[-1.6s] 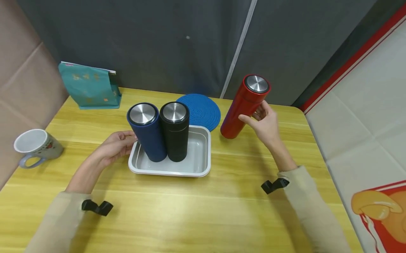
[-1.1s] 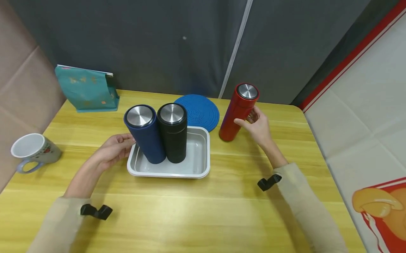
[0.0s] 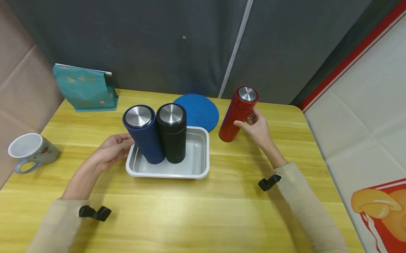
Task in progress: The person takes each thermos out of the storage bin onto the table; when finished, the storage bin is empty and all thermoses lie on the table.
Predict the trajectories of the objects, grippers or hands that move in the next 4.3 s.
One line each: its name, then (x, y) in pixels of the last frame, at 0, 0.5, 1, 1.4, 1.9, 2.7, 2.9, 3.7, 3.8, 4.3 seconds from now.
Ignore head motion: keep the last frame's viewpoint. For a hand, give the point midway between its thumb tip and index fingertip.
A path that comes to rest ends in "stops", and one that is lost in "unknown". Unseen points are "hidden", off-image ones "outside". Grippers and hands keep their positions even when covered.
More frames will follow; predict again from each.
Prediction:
right hand: (239, 112) (239, 112) (240, 114) (245, 117) (255, 121) (222, 138) (206, 139) (178, 135) (175, 135) (172, 136)

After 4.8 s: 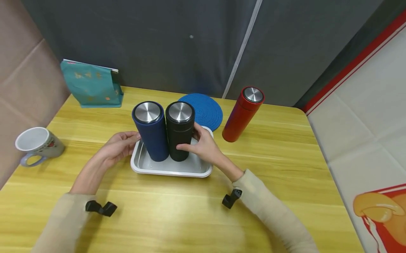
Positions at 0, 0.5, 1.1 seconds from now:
black thermos: (180, 131) (180, 132) (187, 124)

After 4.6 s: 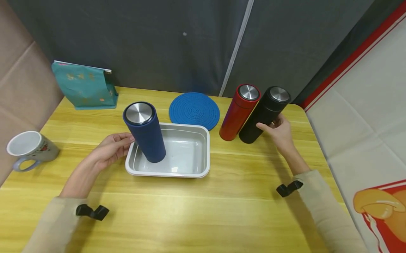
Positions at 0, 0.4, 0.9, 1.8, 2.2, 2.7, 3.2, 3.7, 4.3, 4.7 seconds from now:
right hand: (263, 117) (262, 117) (263, 118) (279, 132) (254, 137) (210, 139) (178, 136) (158, 132) (146, 133) (146, 133)

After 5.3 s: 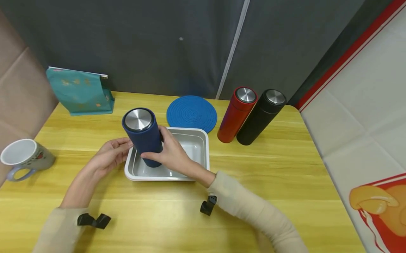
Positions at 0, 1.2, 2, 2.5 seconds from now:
blue thermos: (143, 138) (156, 127) (178, 120) (196, 117)
right hand: (144, 140) (155, 129) (174, 122) (195, 119)

